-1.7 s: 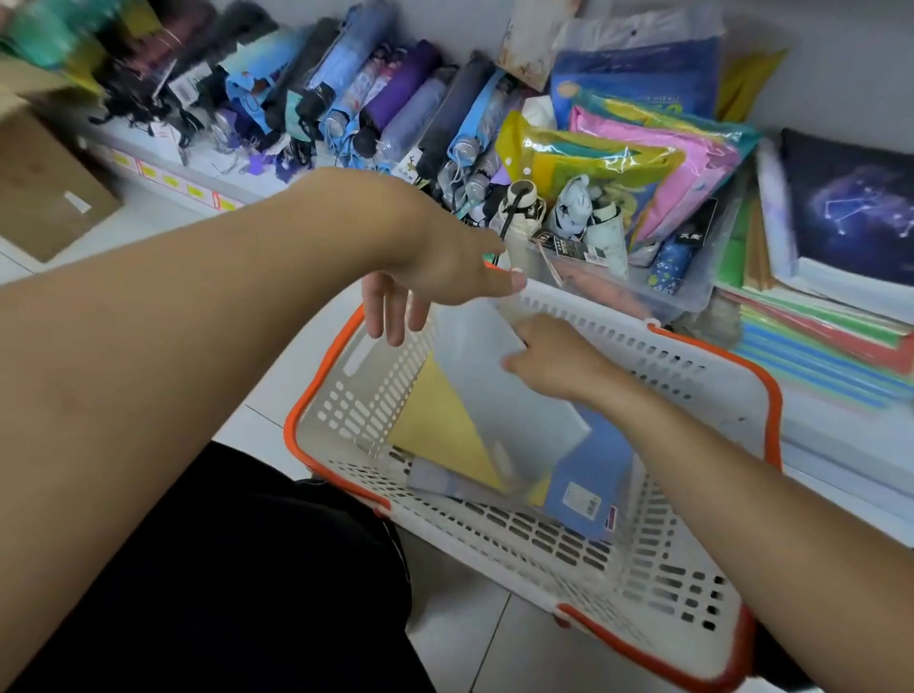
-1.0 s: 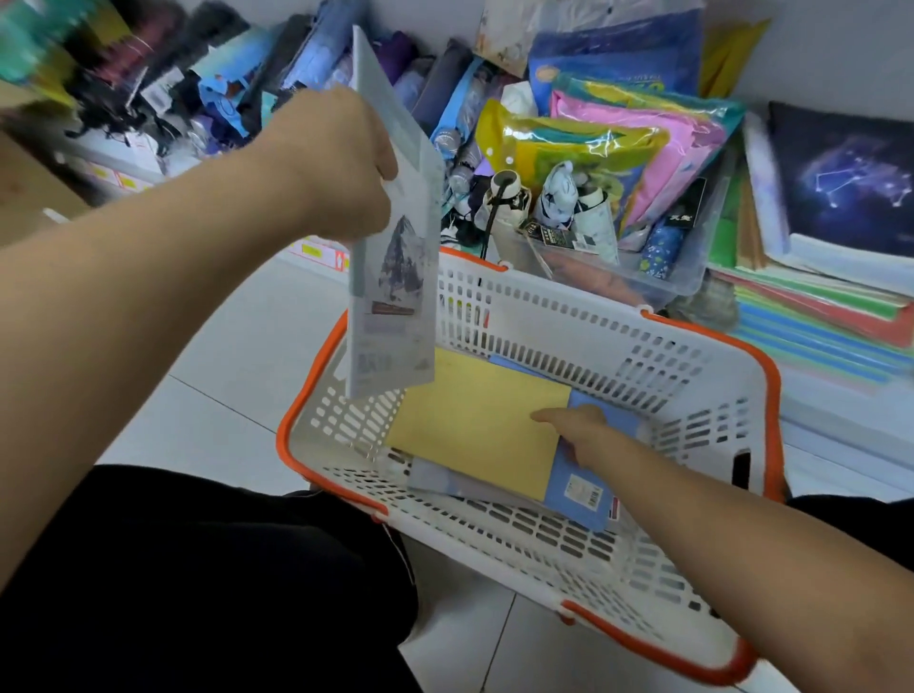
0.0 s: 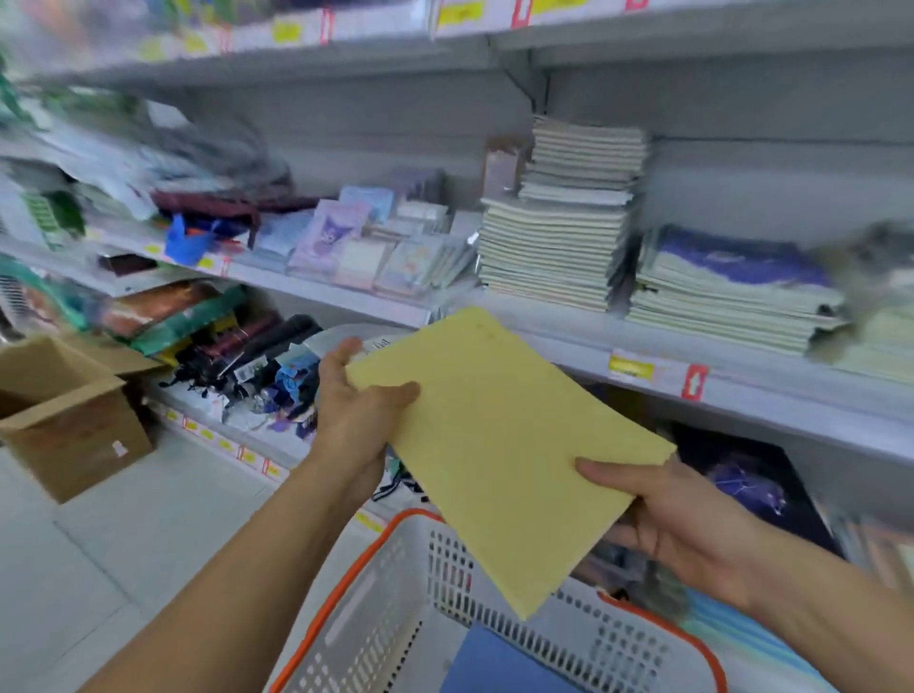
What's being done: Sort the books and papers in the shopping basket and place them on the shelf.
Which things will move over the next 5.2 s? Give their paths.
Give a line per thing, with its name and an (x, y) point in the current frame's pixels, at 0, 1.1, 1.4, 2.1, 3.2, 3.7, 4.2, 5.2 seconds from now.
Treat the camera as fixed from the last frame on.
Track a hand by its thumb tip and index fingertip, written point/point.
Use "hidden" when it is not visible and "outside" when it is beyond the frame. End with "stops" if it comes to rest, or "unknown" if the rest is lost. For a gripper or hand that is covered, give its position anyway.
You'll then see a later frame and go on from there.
yellow notebook: (500, 450) (791, 275) (799, 264) (763, 256) hidden hidden hidden (736, 255)
blue notebook with cartoon cover: (503, 669) (503, 669) (503, 669) (503, 669) outside (417, 562) (376, 556) (372, 463)
white notebook with small drawing: (421, 673) (421, 673) (421, 673) (421, 673) (421, 673) (421, 673) outside (476, 449)
left hand: (418, 385)/(369, 340) (736, 292)/(706, 280) (751, 322)/(718, 285) (653, 349)/(637, 340) (432, 594)/(419, 557) (416, 524)/(410, 525) (379, 510)/(388, 482) (397, 384)/(384, 357)
right hand: (577, 476)/(559, 461) (805, 293)/(830, 287) (805, 346)/(811, 305) (789, 275)/(831, 268) outside (441, 583)/(421, 591) outside (574, 473)/(551, 453)

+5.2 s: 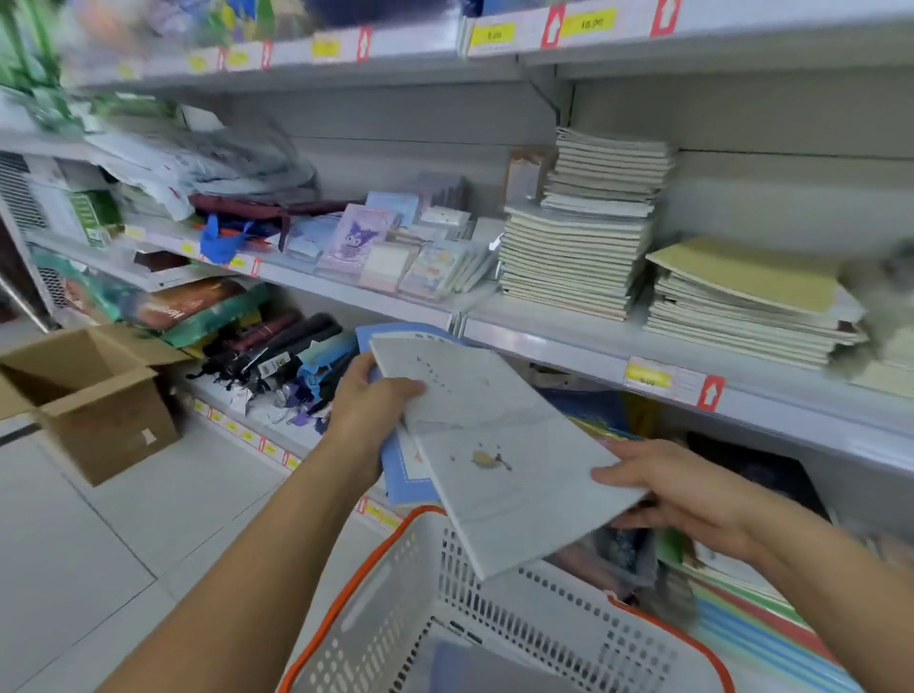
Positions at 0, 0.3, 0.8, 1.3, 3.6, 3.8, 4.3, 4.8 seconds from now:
blue notebook with cartoon cover: (403, 457) (435, 451) (866, 158) hidden hidden hidden hidden hidden
white notebook with small drawing: (493, 450) (487, 419) (742, 286) (745, 275) hidden hidden hidden hidden
grey notebook with desert photo: hidden hidden hidden hidden (403, 543) (381, 542) (385, 542) (354, 535)
light blue cloud notebook: (464, 672) (464, 672) (464, 672) (464, 672) (464, 672) outside outside (457, 656)
left hand: (420, 384)/(408, 359) (413, 331)/(407, 279) (696, 266)/(698, 273) (696, 275)/(699, 272) (409, 485)/(408, 482) (398, 493)/(401, 493) (394, 488)/(414, 481) (352, 482)/(381, 468)
right hand: (588, 477)/(566, 457) (598, 427)/(568, 429) (846, 310)/(830, 290) (800, 318)/(828, 298) (469, 658)/(482, 636) outside/(531, 661) outside (503, 620)/(496, 611)

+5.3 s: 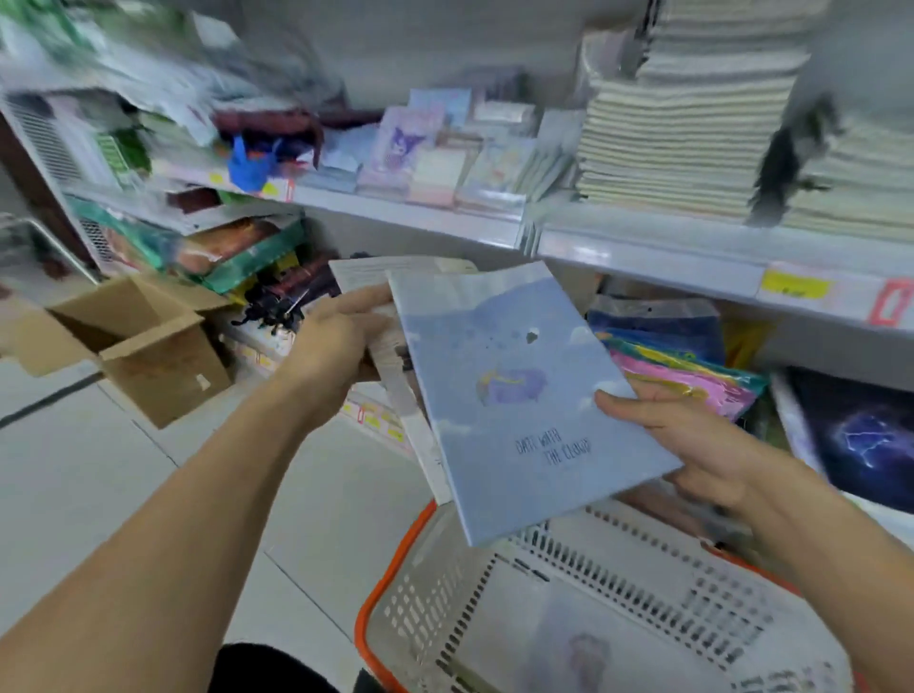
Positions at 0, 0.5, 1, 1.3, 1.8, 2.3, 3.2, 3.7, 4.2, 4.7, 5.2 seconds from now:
grey notebook with desert photo: (393, 357) (620, 374) hidden hidden hidden hidden hidden hidden hidden hidden hidden
light blue cloud notebook: (521, 393) (762, 285) outside outside outside outside hidden hidden hidden hidden hidden
pale lilac illustrated notebook: (593, 657) hidden hidden hidden hidden hidden (621, 678) (601, 677) (525, 510) (486, 509) (463, 517)
white notebook with green spine: (493, 629) (493, 629) (493, 629) (493, 629) (493, 629) (493, 629) (493, 629) (493, 629) (493, 629) (538, 661) (536, 636)
left hand: (391, 316)/(421, 298) (645, 189)/(553, 91) outside outside outside/(892, 130) (909, 120)/(877, 149) (543, 535)/(532, 509) (532, 535)/(515, 512) (477, 458)/(485, 460) (465, 468)/(477, 445) (443, 454)/(472, 450)
right hand: (601, 402)/(575, 397) (805, 288)/(749, 283) outside outside outside outside outside/(639, 628) (587, 632)/(601, 624) (515, 496)/(499, 499) outside/(614, 612) (557, 601)/(557, 595)

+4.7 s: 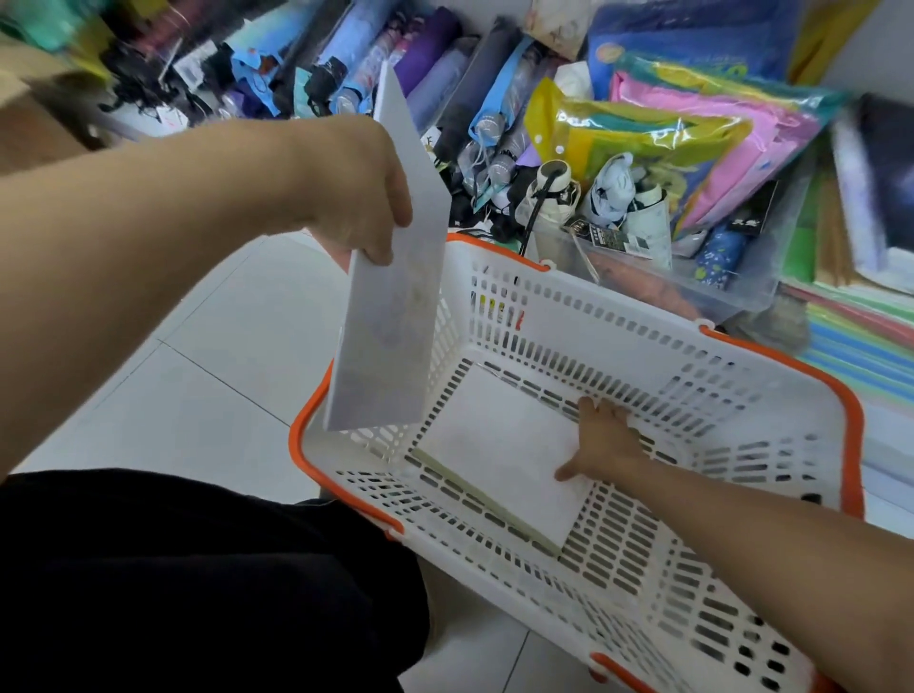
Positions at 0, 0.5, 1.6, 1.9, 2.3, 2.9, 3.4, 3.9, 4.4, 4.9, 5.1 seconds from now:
pale lilac illustrated notebook: (393, 279) (368, 300) hidden hidden hidden hidden hidden hidden hidden hidden hidden
white notebook with green spine: (503, 454) (495, 437) hidden hidden hidden hidden hidden hidden hidden hidden hidden
left hand: (388, 244)/(409, 213) (356, 226)/(405, 224) unknown
right hand: (553, 482)/(585, 406) (524, 401)/(524, 395) unknown

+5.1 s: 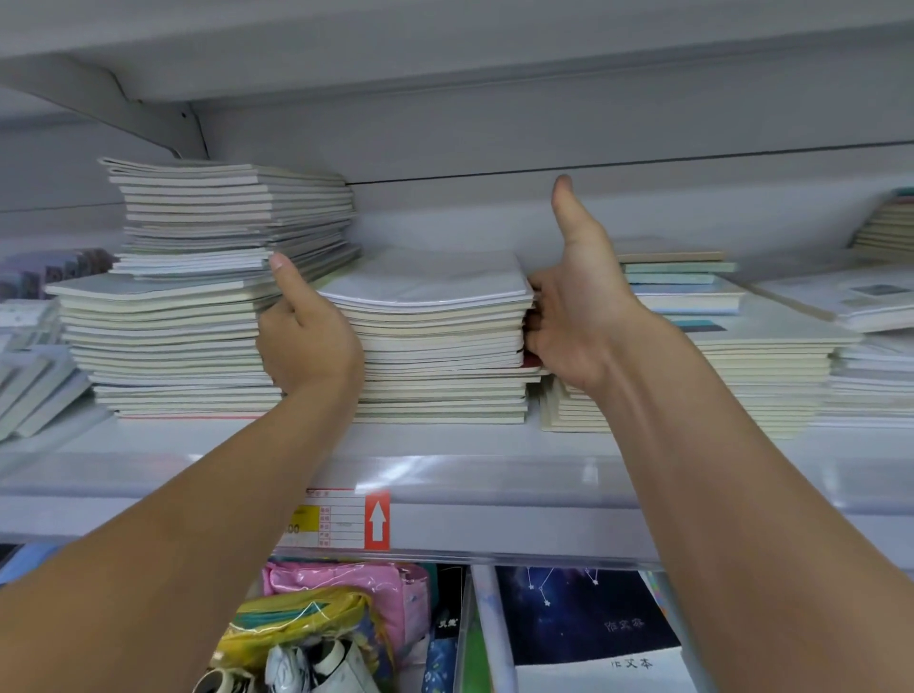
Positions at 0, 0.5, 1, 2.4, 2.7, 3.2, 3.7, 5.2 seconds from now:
left hand: (260, 254)/(331, 312) (291, 233)/(295, 291) (368, 267)/(362, 297) (400, 372)/(386, 338) (387, 375)/(366, 331) (378, 373)/(359, 339) (400, 366)/(377, 330) (382, 371)/(368, 341)
right hand: (539, 177)/(475, 266) (530, 181)/(495, 270) (526, 164)/(496, 264) (504, 197)/(503, 259) (523, 193)/(490, 262) (512, 212)/(497, 256) (426, 286)/(457, 292) (477, 206)/(503, 261)

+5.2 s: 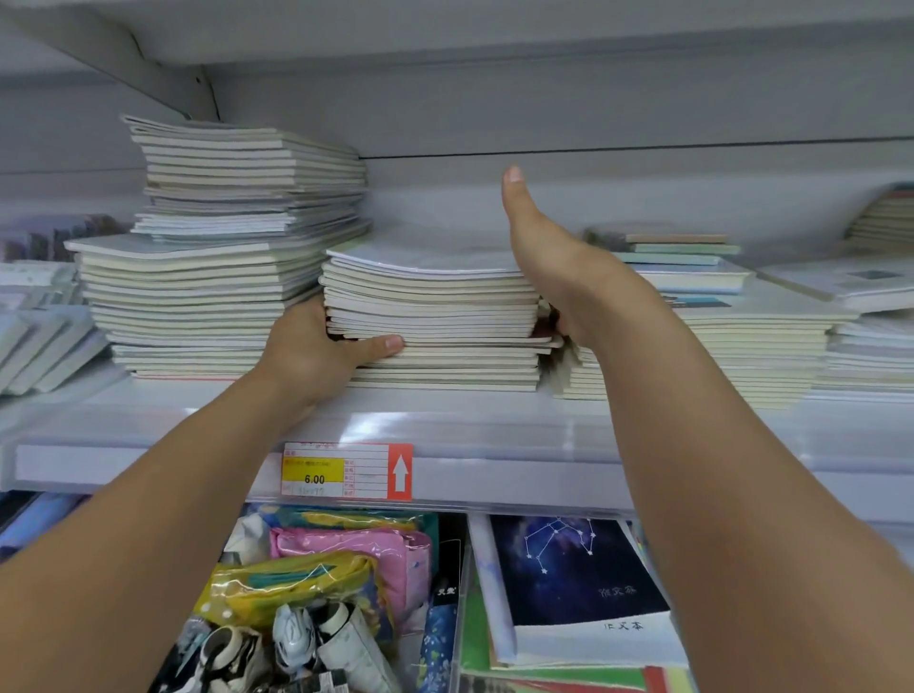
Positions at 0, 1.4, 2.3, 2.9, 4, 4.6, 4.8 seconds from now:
left hand: (399, 338)/(385, 310) (418, 333)/(392, 302) (415, 329)/(389, 301) (413, 346)/(391, 312) (415, 367)/(389, 325) (408, 345)/(380, 315) (416, 334)/(357, 288)
right hand: (502, 176)/(519, 236) (529, 162)/(504, 252) (467, 364)/(485, 324) (475, 354)/(501, 325) (506, 356)/(543, 312) (495, 316)/(529, 316) (494, 201)/(502, 265)

